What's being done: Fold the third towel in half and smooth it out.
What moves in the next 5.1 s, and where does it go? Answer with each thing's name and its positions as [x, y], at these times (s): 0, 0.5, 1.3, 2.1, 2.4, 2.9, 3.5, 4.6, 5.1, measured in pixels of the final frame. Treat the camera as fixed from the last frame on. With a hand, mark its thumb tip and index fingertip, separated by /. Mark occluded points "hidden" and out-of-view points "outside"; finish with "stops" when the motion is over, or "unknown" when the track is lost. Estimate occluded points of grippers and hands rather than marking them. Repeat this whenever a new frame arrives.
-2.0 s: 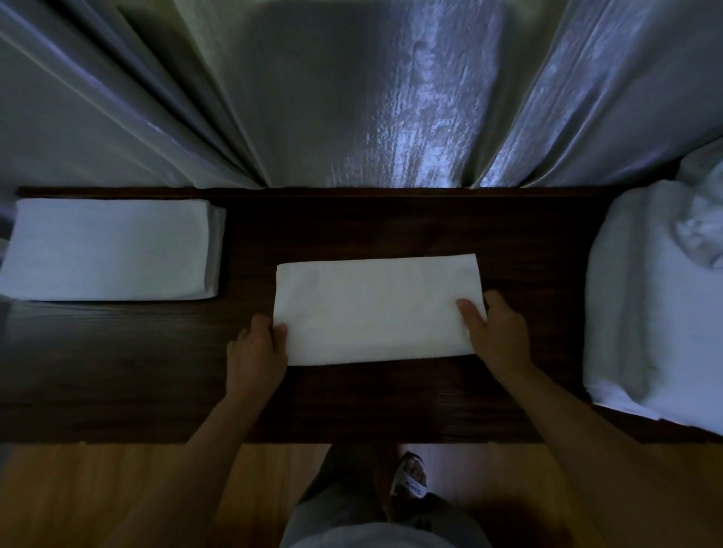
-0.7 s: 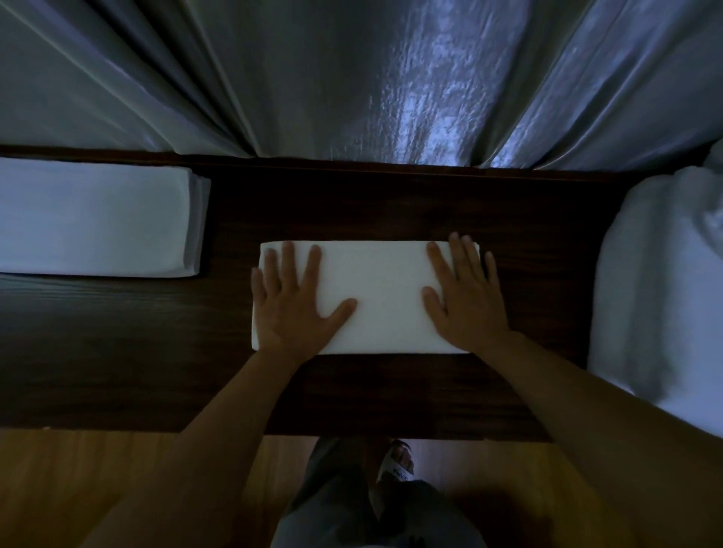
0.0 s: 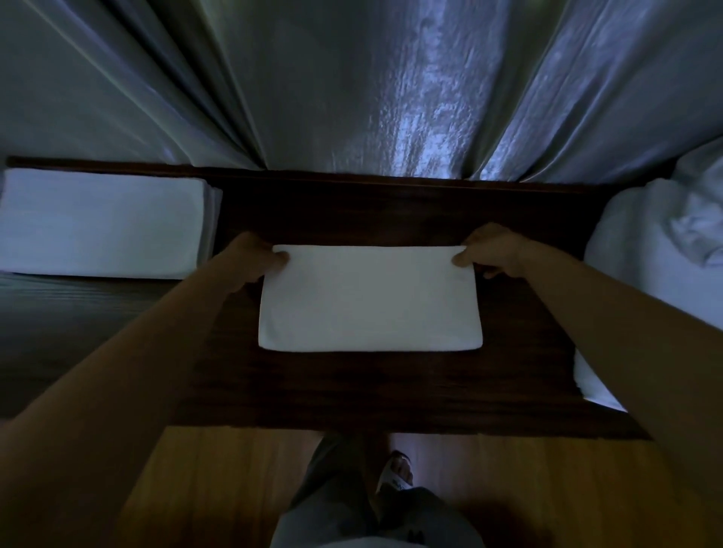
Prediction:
white folded towel: [371, 297] [376, 308] hidden hidden hidden outside [85, 228] [96, 217] [91, 215]
left hand: [288, 254]/[273, 243] [266, 272]/[255, 260] unknown
right hand: [454, 263]/[460, 256] [484, 279]/[488, 270] outside unknown

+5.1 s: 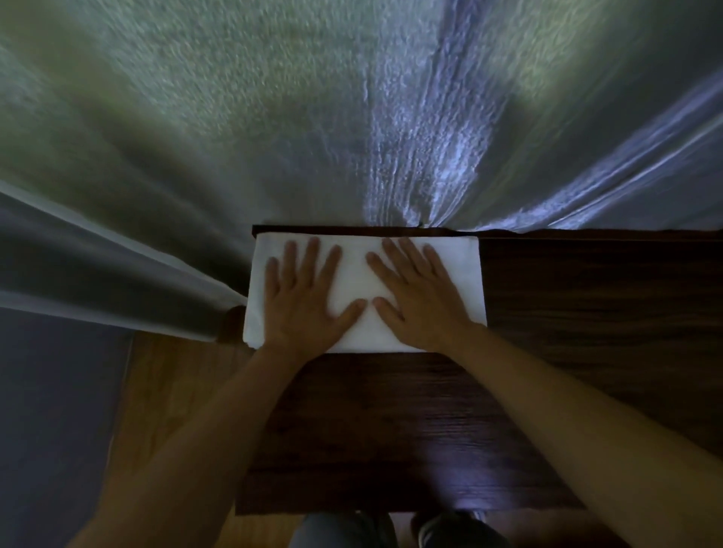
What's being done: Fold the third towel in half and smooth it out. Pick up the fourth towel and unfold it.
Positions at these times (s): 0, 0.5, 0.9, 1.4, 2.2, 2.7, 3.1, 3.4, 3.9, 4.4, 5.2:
white folded towel: [364, 292] [359, 297] [364, 304] [359, 301] outside stops
left hand: [356, 299]/[330, 248] [325, 307]/[288, 251] [333, 307]/[293, 249] [332, 307]/[292, 246] [542, 283]/[538, 231] outside outside outside outside outside outside
right hand: [380, 298]/[378, 254] [405, 307]/[412, 258] [402, 305]/[420, 251] [397, 306]/[417, 249] [631, 291]/[628, 250] outside outside outside outside outside unknown

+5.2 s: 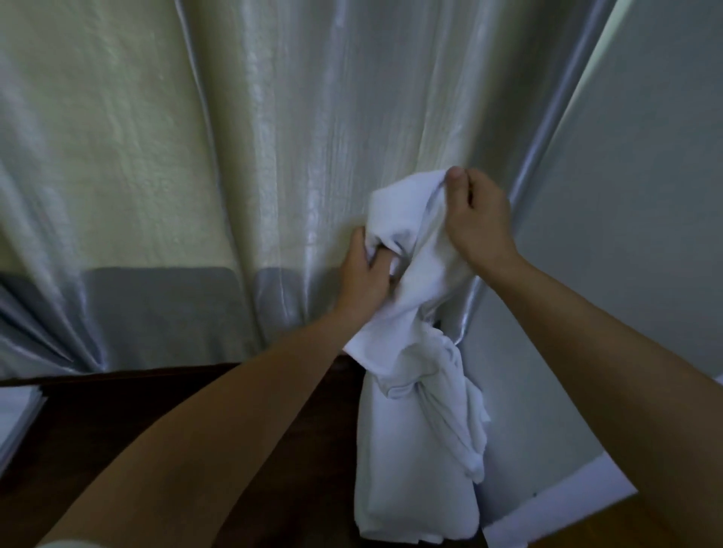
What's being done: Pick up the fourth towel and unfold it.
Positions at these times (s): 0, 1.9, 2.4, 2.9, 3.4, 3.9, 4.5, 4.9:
white hand towel: [409, 260] [136, 295] [159, 299] [132, 270] [128, 194] [99, 231] outside outside
left hand: [387, 248]/[383, 248] [9, 249]/[103, 263] [5, 286]/[3, 293] outside outside outside outside outside
right hand: [459, 170]/[452, 200] [114, 197]/[79, 145] [184, 113]/[188, 144] [237, 102]/[240, 118] [232, 19]/[236, 27] [218, 89]/[228, 108] [240, 467]/[234, 490] [249, 524]/[248, 546]

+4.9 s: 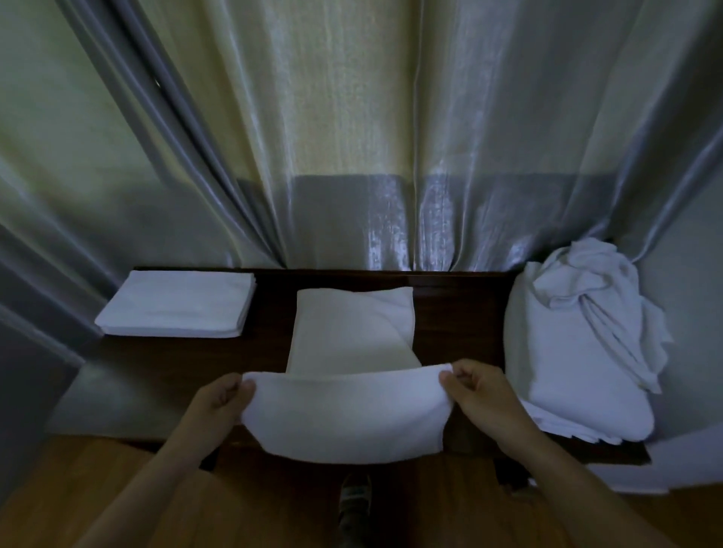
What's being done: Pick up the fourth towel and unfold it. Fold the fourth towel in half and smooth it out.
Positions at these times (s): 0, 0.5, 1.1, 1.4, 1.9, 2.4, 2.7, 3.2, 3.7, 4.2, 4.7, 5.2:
white hand towel: [352, 384] [353, 361] [354, 361] [356, 358] [354, 360] [355, 358] [357, 355] [353, 358] [354, 357] [355, 357] [352, 360] [352, 367]
left hand: [250, 385]/[257, 399] [297, 337]/[294, 348] [305, 284]/[303, 294] [300, 286]/[294, 287] [298, 346]/[292, 341] [299, 348]/[289, 341] [322, 367]/[318, 347] [378, 396]/[371, 360] [379, 398]/[370, 361] [380, 395]/[370, 362] [379, 400]/[369, 365] [368, 391]/[356, 367]
right hand: [443, 372]/[442, 388] [409, 337]/[412, 347] [407, 290]/[412, 295] [411, 286]/[419, 291] [403, 348]/[413, 345] [419, 340]/[414, 343] [428, 368]/[432, 365] [413, 353]/[424, 351] [411, 321]/[419, 327] [396, 313]/[398, 293] [399, 315]/[404, 311] [405, 359]/[415, 357]

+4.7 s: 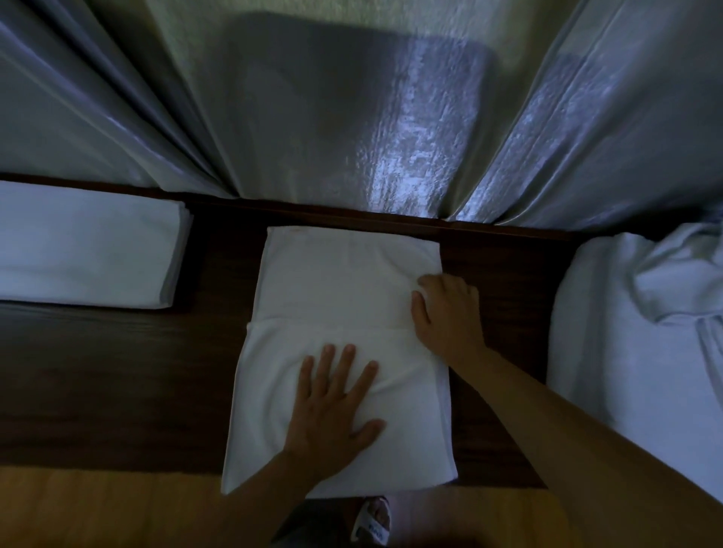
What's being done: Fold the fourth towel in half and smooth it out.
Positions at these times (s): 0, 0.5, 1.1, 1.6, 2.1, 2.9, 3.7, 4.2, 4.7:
white hand towel: [345, 356] [345, 370] [345, 371] [348, 380] [348, 383] [349, 365] [351, 347] stops
left hand: [381, 420]/[367, 363] [369, 417]/[350, 369] [254, 361]/[246, 356] [255, 368]/[247, 365] [261, 370]/[254, 369] [256, 268]/[257, 272] [283, 249]/[279, 251] [283, 252]/[280, 249] [270, 243]/[268, 240]
right hand: [418, 296]/[423, 285] [421, 365]/[433, 356] [420, 372]/[422, 368] [429, 376]/[427, 379] [430, 374]/[428, 376] [449, 282]/[452, 288] [429, 272]/[432, 268] [434, 269]/[438, 266] [435, 255]/[441, 251]

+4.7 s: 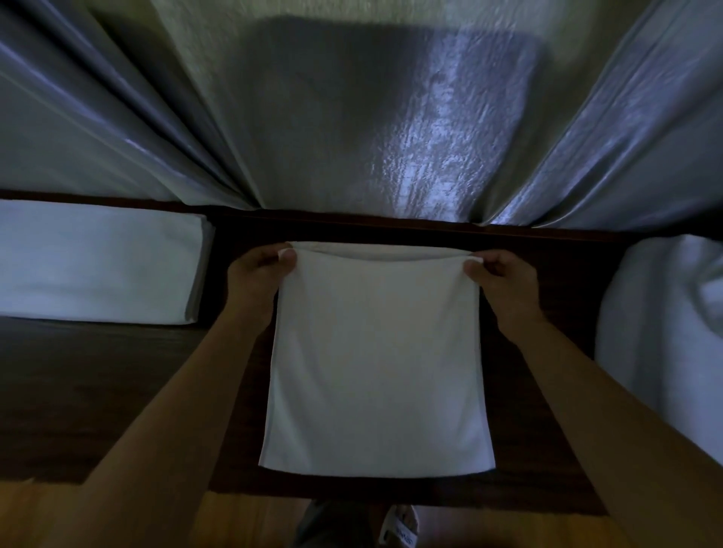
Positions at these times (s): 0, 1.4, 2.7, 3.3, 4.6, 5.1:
white hand towel: [378, 359] [440, 395] [386, 217] [391, 434] [378, 395] [381, 412]
left hand: [292, 256]/[290, 253] outside [152, 79]/[146, 104] [259, 488]/[264, 490] [479, 375]/[475, 328] [472, 377]/[471, 326]
right hand: [466, 263]/[474, 260] outside [653, 108]/[653, 103] [518, 504]/[516, 509] [492, 537]/[481, 523] [489, 531]/[484, 522]

